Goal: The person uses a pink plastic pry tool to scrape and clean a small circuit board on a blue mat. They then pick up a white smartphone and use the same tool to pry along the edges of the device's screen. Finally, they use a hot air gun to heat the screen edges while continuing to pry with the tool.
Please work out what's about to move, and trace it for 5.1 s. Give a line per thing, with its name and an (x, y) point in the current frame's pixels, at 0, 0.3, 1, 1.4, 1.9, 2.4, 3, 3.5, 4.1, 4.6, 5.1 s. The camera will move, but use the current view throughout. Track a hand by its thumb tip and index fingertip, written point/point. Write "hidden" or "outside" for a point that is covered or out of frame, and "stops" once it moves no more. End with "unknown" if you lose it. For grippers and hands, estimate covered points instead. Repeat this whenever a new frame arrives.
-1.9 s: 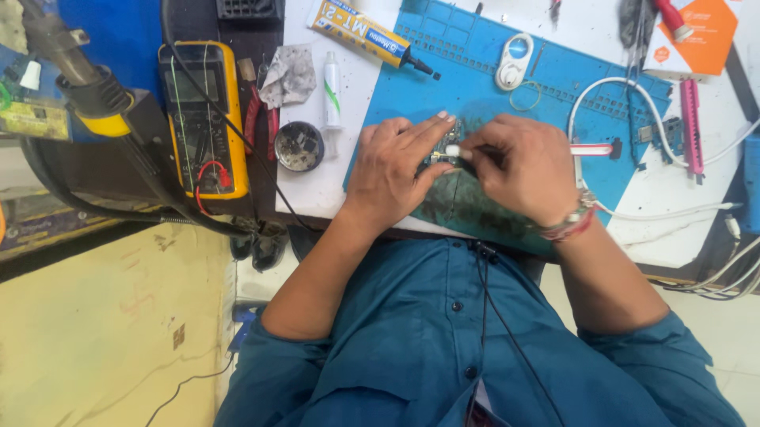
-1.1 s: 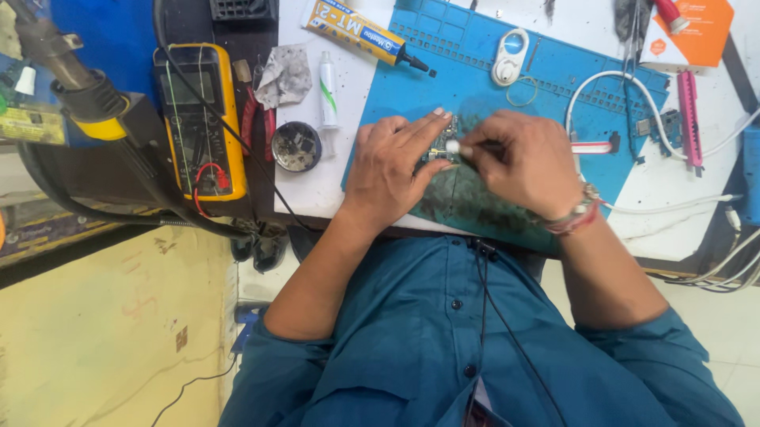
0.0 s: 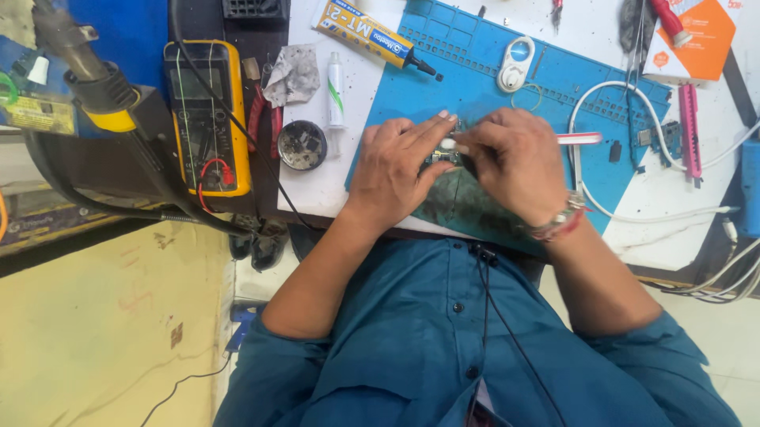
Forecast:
red and white toothbrush: (522, 141) (522, 134) (517, 147) (525, 162) (525, 155) (527, 155) (528, 158) (531, 160) (538, 151) (548, 168) (632, 146)
right hand: (466, 148)/(462, 143) (467, 144)/(462, 139) (463, 145)/(458, 138) (467, 154)/(464, 150) (472, 147)/(470, 146) (474, 144)/(472, 142) (475, 149)/(475, 147) (480, 144)/(478, 137) (484, 153)/(469, 148) (499, 164)/(491, 156) (710, 127)/(728, 115)

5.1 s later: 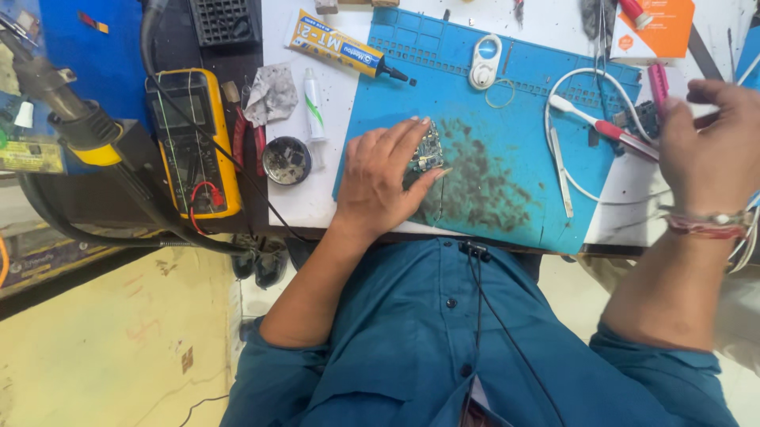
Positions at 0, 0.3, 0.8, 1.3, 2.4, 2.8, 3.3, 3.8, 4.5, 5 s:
pink plastic blade tool: (661, 97) (702, 87) (513, 164) (480, 155) (479, 157) (479, 155) (479, 156) (480, 155) (498, 151) (490, 149)
left hand: (437, 173)/(425, 120) (433, 175)/(427, 123) (442, 175)/(422, 128) (437, 175)/(420, 129) (438, 175)/(421, 131) (438, 176)/(421, 131) (438, 175)/(421, 131) (439, 175)/(422, 131) (420, 174)/(431, 120) (421, 175)/(431, 121)
right hand: (676, 106)/(692, 94) (688, 119)/(700, 97) (487, 153)/(493, 146) (452, 151)/(457, 142) (452, 153)/(458, 146) (451, 152)/(457, 145) (451, 153)/(456, 146) (453, 150)/(458, 142) (466, 152)/(461, 142) (459, 156)/(456, 146)

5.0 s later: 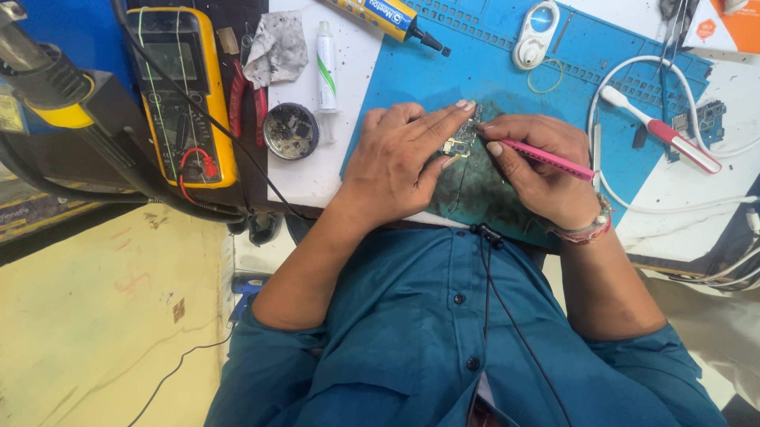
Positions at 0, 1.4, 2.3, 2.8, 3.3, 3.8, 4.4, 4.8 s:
pink plastic blade tool: (544, 157) (543, 173) (532, 171) (499, 178) (491, 171) (549, 149) (539, 145) (539, 147)
small circuit board: (462, 133) (464, 130) (462, 131) (438, 141) (429, 135) (471, 114) (473, 101) (470, 102)
left hand: (445, 163)/(468, 102) (448, 161)/(470, 102) (446, 162)/(467, 104) (420, 172)/(433, 117) (416, 169)/(426, 110) (459, 141)/(469, 86) (466, 139)/(473, 107) (465, 139)/(471, 108)
right hand: (492, 145)/(491, 134) (507, 144)/(510, 132) (485, 156)/(489, 140) (466, 171)/(460, 152) (459, 164)/(454, 149) (509, 128)/(514, 112) (504, 117)/(510, 112) (502, 120)/(509, 113)

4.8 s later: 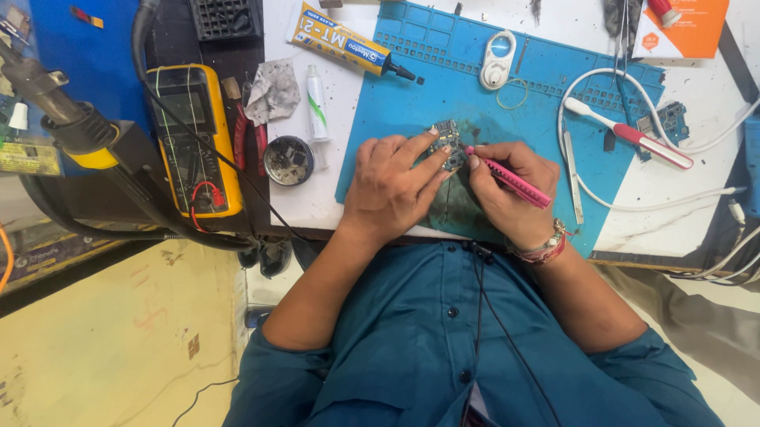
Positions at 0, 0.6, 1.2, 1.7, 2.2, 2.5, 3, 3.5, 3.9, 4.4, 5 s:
pink plastic blade tool: (511, 178) (512, 180) (514, 183) (506, 184) (487, 195) stops
right hand: (475, 157)/(481, 150) (476, 158)/(482, 152) (476, 160)/(482, 154) (472, 162)/(478, 154) (463, 172)/(466, 160) stops

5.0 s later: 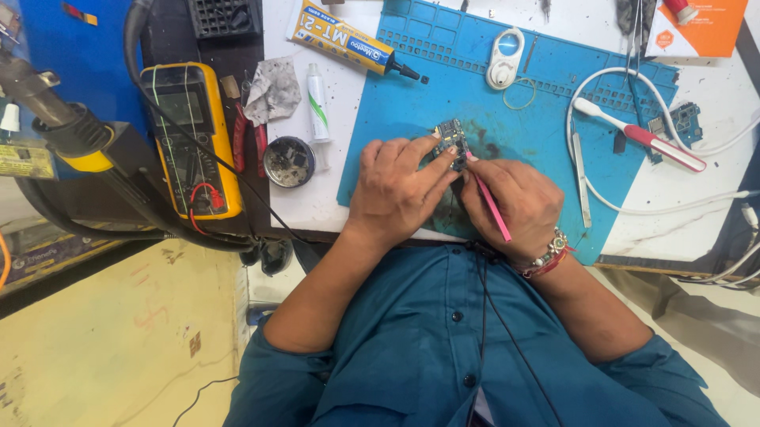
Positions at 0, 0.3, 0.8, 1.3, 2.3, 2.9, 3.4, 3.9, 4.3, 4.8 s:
pink plastic blade tool: (490, 198) (492, 200) (509, 205) (544, 183) (518, 178) (516, 178) stops
left hand: (452, 177)/(452, 150) (452, 177)/(453, 149) (451, 180)/(450, 146) (453, 189)/(443, 177) (452, 174)/(447, 145) stops
right hand: (468, 176)/(472, 162) (468, 175)/(472, 162) (476, 196)/(477, 180) (503, 168)/(509, 155) (482, 157)/(480, 148) (479, 156)/(477, 147) stops

